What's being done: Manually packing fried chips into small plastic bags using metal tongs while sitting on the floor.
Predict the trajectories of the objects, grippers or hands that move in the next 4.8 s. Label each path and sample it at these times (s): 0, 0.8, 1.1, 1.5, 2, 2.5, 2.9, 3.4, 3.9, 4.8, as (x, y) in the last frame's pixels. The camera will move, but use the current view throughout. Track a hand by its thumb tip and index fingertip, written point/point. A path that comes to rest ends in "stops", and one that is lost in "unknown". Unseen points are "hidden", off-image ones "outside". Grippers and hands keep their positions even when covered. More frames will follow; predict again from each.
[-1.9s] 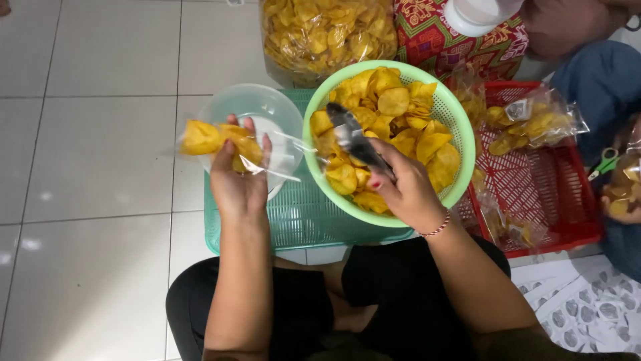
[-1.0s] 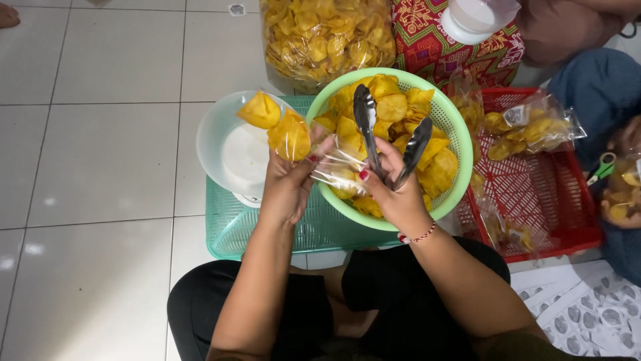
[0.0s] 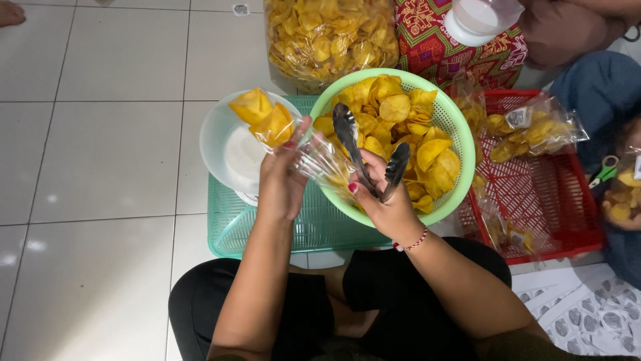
metal tongs: (372, 157) (365, 155) (403, 146) (385, 151) (328, 181) (384, 149) (373, 187) (380, 180) (371, 189) (378, 178)
small clear plastic bag of chips: (287, 138) (293, 166) (282, 162) (281, 164) (228, 162) (273, 164) (272, 161) (264, 158) (274, 164) (258, 159)
left hand: (293, 142)/(304, 131) (243, 138)/(267, 129) (229, 139)/(255, 131) (224, 141)/(251, 132) (158, 151)/(185, 131) (205, 145)/(235, 133) (208, 143)/(237, 128) (203, 148)/(227, 127) (223, 146)/(244, 131) (197, 155)/(215, 132)
right hand: (352, 187)/(358, 149) (361, 181)/(365, 143) (380, 173)/(387, 140) (370, 183)/(378, 142) (339, 213)/(342, 160) (398, 184)/(383, 162) (402, 201)/(382, 185) (402, 193)/(390, 178) (390, 203)/(377, 194) (392, 195)/(383, 173)

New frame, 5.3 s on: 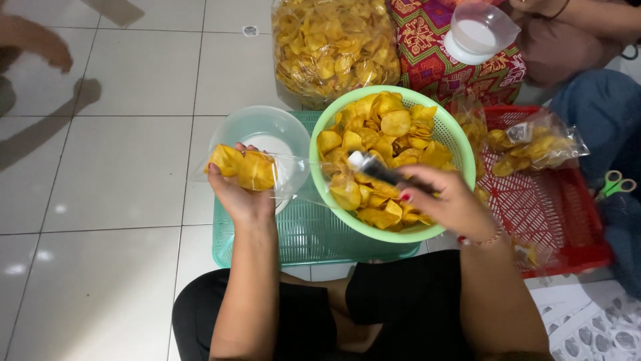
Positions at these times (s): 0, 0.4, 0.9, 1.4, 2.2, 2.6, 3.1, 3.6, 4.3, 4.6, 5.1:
metal tongs: (389, 175) (390, 142) (380, 145) (395, 150) (413, 150) (439, 169) (415, 151) (427, 175) (431, 163) (430, 168) (426, 171)
single yellow fried chip: hidden hidden hidden hidden (370, 150) (388, 169) (367, 145) (371, 169) stops
left hand: (209, 161)/(229, 148) (206, 160)/(226, 146) (207, 160)/(228, 147) (213, 162)/(234, 149) (215, 159)/(237, 149) (221, 163)/(238, 145) (217, 159)/(238, 149) (218, 157)/(239, 147) (222, 162)/(240, 144) (223, 161)/(241, 143) (217, 155)/(238, 144)
right hand: (402, 191)/(391, 174) (398, 158)/(402, 139) (389, 158)/(394, 141) (403, 162)/(404, 148) (421, 166)/(424, 149) (454, 184)/(451, 165) (421, 167)/(426, 149) (439, 187)/(438, 178) (451, 181)/(443, 165) (446, 187)/(440, 166) (436, 188)/(436, 171)

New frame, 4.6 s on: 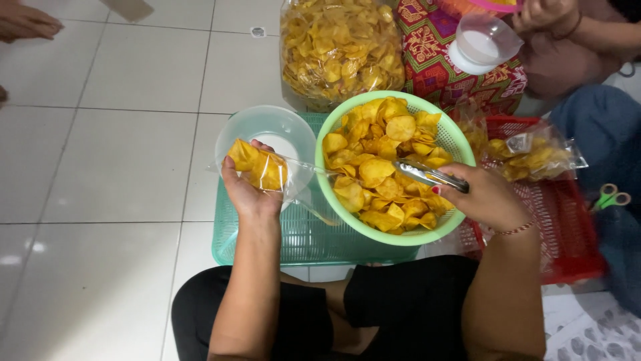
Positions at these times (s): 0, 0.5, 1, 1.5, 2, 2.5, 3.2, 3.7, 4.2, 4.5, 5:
metal tongs: (431, 175) (426, 179) (433, 180) (434, 176) (438, 166) (406, 173) (362, 190) (350, 191) (348, 194) (352, 198) (345, 199)
small clear plastic bag of chips: (274, 172) (273, 172) (275, 173) (271, 172) (268, 170) (273, 165) (296, 171) (301, 171) (299, 171) (301, 170) (293, 167)
single yellow fried chip: (376, 171) (376, 171) (382, 171) (390, 171) (390, 153) (358, 153) (317, 180) (316, 175) (315, 175) (312, 177) (308, 171)
left hand: (230, 158)/(247, 142) (224, 153)/(245, 143) (219, 155)/(240, 143) (220, 160)/(232, 143) (214, 164)/(229, 144) (214, 168)/(232, 146) (266, 159)/(264, 144) (277, 166)/(248, 154) (296, 160)/(247, 151) (292, 158)/(263, 145) (293, 161)/(258, 151)
right hand: (446, 194)/(441, 174) (436, 195)/(436, 179) (443, 195)/(437, 184) (449, 192)/(446, 178) (448, 185)/(441, 168) (407, 192)/(411, 175) (372, 207)/(368, 194) (358, 214)/(356, 205) (362, 215)/(358, 206) (367, 217)/(361, 210) (365, 221)/(359, 214)

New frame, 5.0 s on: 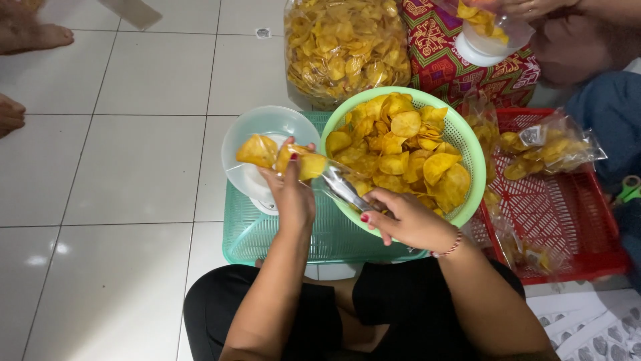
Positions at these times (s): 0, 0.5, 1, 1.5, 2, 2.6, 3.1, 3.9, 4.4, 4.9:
metal tongs: (349, 194) (391, 156) (382, 160) (388, 158) (388, 157) (418, 145) (417, 144) (426, 137) (431, 139) (317, 279)
small clear plastic bag of chips: (295, 163) (296, 167) (306, 169) (305, 168) (313, 155) (290, 155) (286, 151) (274, 163) stops
single yellow fried chip: (311, 166) (294, 164) (302, 168) (299, 168) (306, 153) (287, 153) (284, 151) hidden hidden hidden
left hand: (295, 157)/(260, 149) (277, 155)/(262, 146) (285, 154)/(281, 147) (260, 151)/(277, 138) (299, 154)/(267, 136) (302, 163)/(253, 139) (276, 152)/(263, 136) (249, 165)/(238, 144) (221, 191)/(217, 178) (225, 186)/(224, 176)
right hand: (370, 215)/(364, 208) (377, 190)/(378, 153) (370, 194)/(376, 194) (369, 190)/(374, 197) (368, 188)/(372, 192) (400, 176)/(398, 176) (397, 176)/(395, 173) (408, 170)/(404, 167) (408, 163)/(404, 159) (318, 285)/(299, 220)

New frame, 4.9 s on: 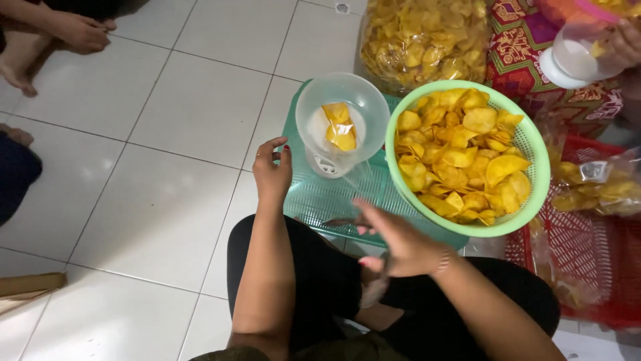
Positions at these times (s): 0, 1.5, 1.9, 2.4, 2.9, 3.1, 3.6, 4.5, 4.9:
metal tongs: (363, 256) (319, 207) stops
left hand: (285, 150)/(286, 140) (295, 152)/(296, 147) (294, 153)/(295, 149) (301, 151)/(300, 139) (303, 150)/(302, 140) (306, 149)/(303, 138) (306, 149)/(303, 136) (306, 147)/(302, 134) (303, 150)/(299, 138)
right hand: (362, 262)/(356, 196) (345, 207)/(332, 186) (343, 206)/(331, 184) (342, 199)/(329, 176) (341, 197)/(333, 182) (340, 197)/(331, 176) (339, 199)/(332, 184) stops

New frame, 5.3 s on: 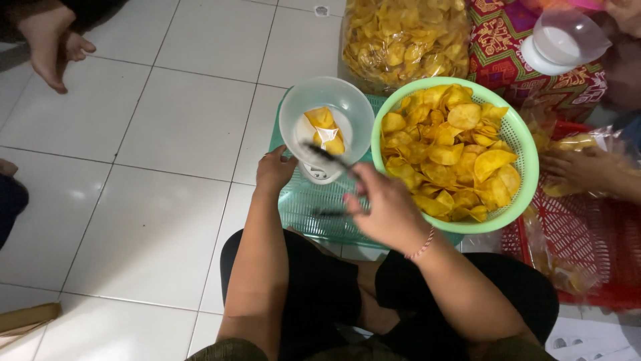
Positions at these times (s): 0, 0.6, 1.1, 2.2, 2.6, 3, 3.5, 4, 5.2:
metal tongs: (335, 185) (336, 164) (351, 109) outside outside outside hidden hidden (512, 221)
small clear plastic bag of chips: (327, 137) (327, 137) (335, 124) outside (611, 253) (598, 289) stops
left hand: (294, 159)/(286, 150) (286, 152)/(276, 141) (284, 152)/(275, 141) (263, 152)/(261, 147) (259, 150)/(261, 143) (254, 145)/(252, 139) (263, 148)/(262, 141) stops
right hand: (349, 198)/(351, 173) (353, 181)/(363, 158) (359, 140)/(362, 126) outside (623, 264)/(628, 260) outside (469, 249)/(485, 230) (485, 245)/(490, 240) (501, 235)/(507, 241)

